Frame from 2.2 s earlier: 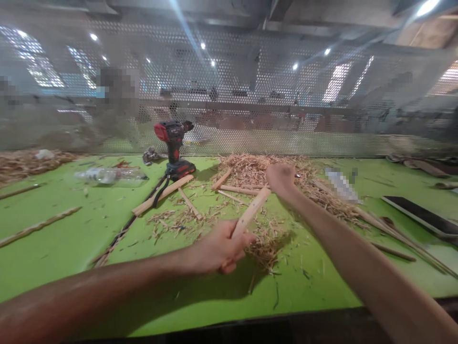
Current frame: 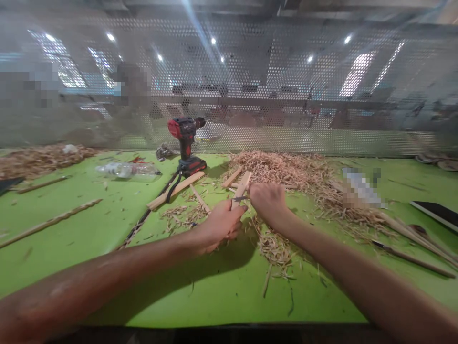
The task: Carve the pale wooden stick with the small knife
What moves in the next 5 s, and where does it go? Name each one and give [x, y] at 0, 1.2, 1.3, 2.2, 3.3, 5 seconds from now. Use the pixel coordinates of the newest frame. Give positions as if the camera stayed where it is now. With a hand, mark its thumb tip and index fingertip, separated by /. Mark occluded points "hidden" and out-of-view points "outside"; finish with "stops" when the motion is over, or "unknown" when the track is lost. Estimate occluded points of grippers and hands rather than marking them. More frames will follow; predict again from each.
pale wooden stick: [238, 195] [243, 199] [242, 198] [252, 205] [260, 216] [260, 211]
small carving knife: [245, 198] [251, 199] [250, 196] [284, 178] hidden hidden
left hand: [250, 210]/[241, 213] [253, 214]/[241, 219] [252, 213]/[242, 218] [261, 222]/[244, 229] [268, 231]/[251, 234] [267, 229]/[251, 232]
right hand: [256, 190]/[255, 197] [264, 190]/[262, 195] [264, 188]/[262, 195] [288, 181]/[287, 187] unknown

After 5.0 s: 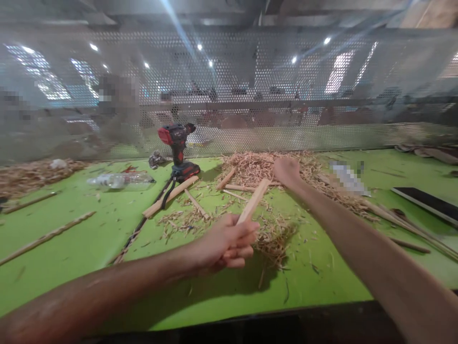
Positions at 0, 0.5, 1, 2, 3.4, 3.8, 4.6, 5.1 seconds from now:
pale wooden stick: [250, 207] [239, 200] [268, 232] [214, 214] [248, 246] [211, 217] [243, 240] [228, 203]
small carving knife: hidden [248, 188] [242, 194] [227, 210] hidden [269, 190] [284, 178] [274, 156]
left hand: [257, 224]/[242, 229] [251, 214]/[236, 222] [271, 244]/[251, 249] [239, 229]/[220, 245] [262, 261]/[254, 272] [226, 211]/[229, 230] [204, 307]/[226, 249] [242, 236]/[220, 239]
right hand: [266, 169]/[272, 171] [254, 184]/[255, 190] [274, 171]/[276, 176] [235, 192]/[237, 202] [258, 179]/[257, 187] [244, 198]/[262, 211] [264, 209]/[263, 214] [240, 178]/[244, 179]

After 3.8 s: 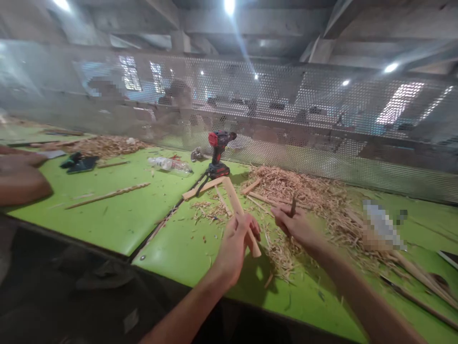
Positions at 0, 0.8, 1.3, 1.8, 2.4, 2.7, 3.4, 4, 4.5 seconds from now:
pale wooden stick: [241, 216] [265, 241] [259, 208] [254, 208] [262, 196] [258, 194] [258, 196] [257, 198] [254, 203]
small carving knife: [293, 208] [311, 202] [306, 182] [285, 175] [263, 209] [261, 202] [255, 208] [257, 208] hidden
left hand: [254, 214]/[253, 231] [233, 274]/[248, 244] [265, 237]/[246, 234] [268, 237]/[251, 235] [277, 228]/[268, 226] [272, 217]/[264, 212] [269, 210]/[254, 225] [267, 216]/[254, 224] [266, 220]/[254, 227]
right hand: [268, 209]/[281, 225] [288, 222]/[285, 226] [274, 192]/[276, 193] [260, 180]/[265, 185] [272, 206]/[268, 211] [266, 202]/[260, 211] [264, 203]/[263, 210] [269, 201]/[264, 207] unknown

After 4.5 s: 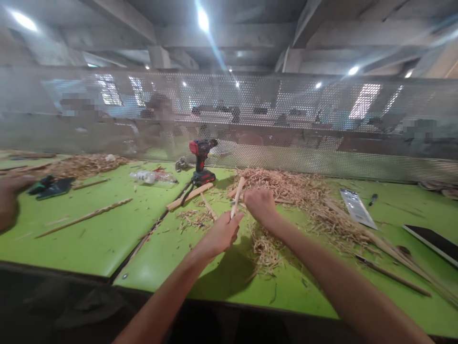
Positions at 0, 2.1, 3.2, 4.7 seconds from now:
pale wooden stick: [235, 203] [244, 230] [236, 215] [249, 246]
left hand: [248, 218]/[238, 226] [254, 249]/[238, 260] [248, 229]/[237, 248] [261, 256]/[246, 275]

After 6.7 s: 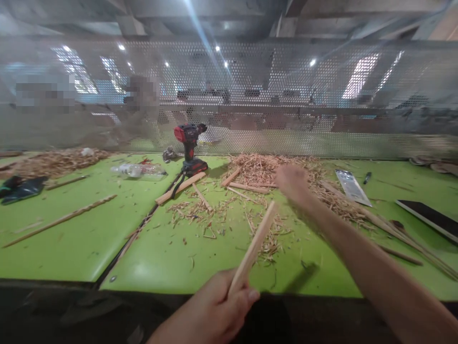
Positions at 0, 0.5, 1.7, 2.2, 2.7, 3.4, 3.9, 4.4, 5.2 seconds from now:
pale wooden stick: [250, 254] [240, 239] [224, 204] [228, 203] [235, 215] [267, 226] [266, 225] [246, 201] [229, 171]
small carving knife: hidden [257, 202] [230, 218] [235, 214] [243, 206] [257, 191] [252, 200] hidden hidden
left hand: [256, 279]/[242, 291] [252, 265]/[237, 280] [238, 227]/[222, 240] [237, 223]/[235, 236] [242, 235]/[236, 248] [227, 200]/[224, 214] [236, 213]/[230, 216] [211, 210]/[209, 210] [233, 187]/[229, 197]
right hand: [280, 177]/[281, 184] [264, 195]/[261, 203] [244, 211]/[241, 218] [248, 204]/[248, 210] [269, 170]/[269, 178] [237, 213]/[251, 219] [241, 216]/[250, 224] unknown

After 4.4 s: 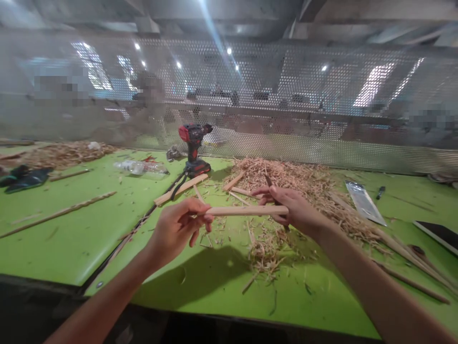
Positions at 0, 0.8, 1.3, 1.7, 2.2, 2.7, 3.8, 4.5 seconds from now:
pale wooden stick: [247, 210] [231, 177] [234, 186] [228, 187] [236, 194] [232, 188] [239, 204] [232, 195]
small carving knife: hidden hidden [240, 198] [237, 193] [234, 200] [230, 207] hidden [232, 212]
left hand: [208, 217]/[206, 217] [234, 195]/[229, 205] [238, 199]/[232, 209] [235, 198]/[228, 208] [236, 209]/[229, 221] [236, 202]/[228, 221] [242, 220]/[223, 238] [240, 212]/[229, 226]

